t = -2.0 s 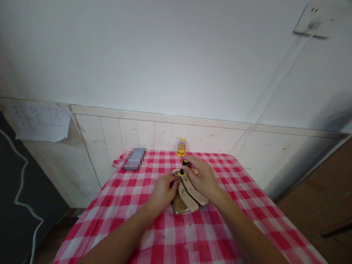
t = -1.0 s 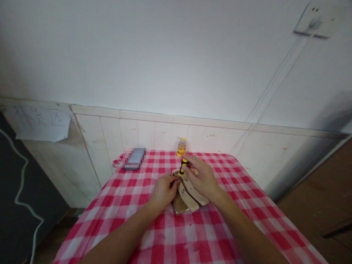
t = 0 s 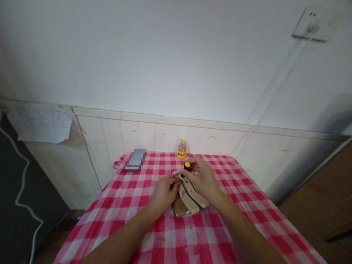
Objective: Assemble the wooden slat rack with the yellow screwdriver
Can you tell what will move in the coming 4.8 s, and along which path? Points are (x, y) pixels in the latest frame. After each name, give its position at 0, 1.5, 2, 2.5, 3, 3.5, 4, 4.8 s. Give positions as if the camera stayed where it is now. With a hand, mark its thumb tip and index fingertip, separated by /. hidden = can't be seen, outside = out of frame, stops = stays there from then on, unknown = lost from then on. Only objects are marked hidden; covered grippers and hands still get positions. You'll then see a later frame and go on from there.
right hand: (181, 168)/(185, 164) (182, 169)/(181, 162) (184, 168)/(181, 159) (183, 167)/(183, 159) (186, 169)/(180, 159) (182, 169)/(182, 162) stops

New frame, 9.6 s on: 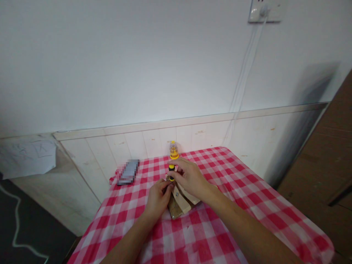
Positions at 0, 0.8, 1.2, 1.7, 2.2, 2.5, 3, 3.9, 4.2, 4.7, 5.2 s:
right hand: (169, 171)/(165, 164) (167, 174)/(169, 169) (168, 172)/(164, 164) (169, 170)/(164, 162) (168, 172)/(168, 165) (168, 173)/(172, 167) (168, 172)/(164, 164) (170, 170)/(163, 163) stops

